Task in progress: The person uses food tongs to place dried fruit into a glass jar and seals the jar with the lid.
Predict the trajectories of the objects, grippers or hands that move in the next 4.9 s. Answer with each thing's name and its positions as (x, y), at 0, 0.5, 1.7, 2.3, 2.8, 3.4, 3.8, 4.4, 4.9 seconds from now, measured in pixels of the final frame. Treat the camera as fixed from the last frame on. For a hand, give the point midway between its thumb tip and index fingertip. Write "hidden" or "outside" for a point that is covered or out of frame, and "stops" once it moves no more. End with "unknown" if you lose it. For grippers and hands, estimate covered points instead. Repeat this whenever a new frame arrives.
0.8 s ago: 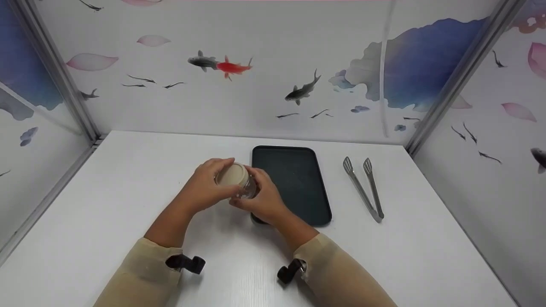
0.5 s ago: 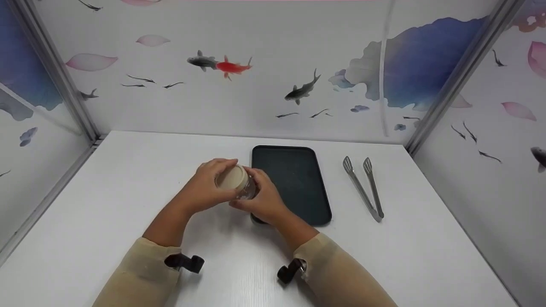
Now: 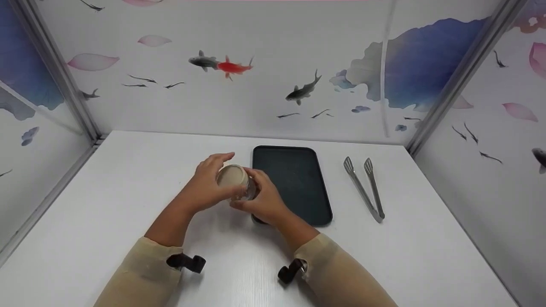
left hand: (246, 172) (245, 175) (246, 176) (238, 167) (244, 176) (239, 175) (239, 174) (237, 178) (236, 181)

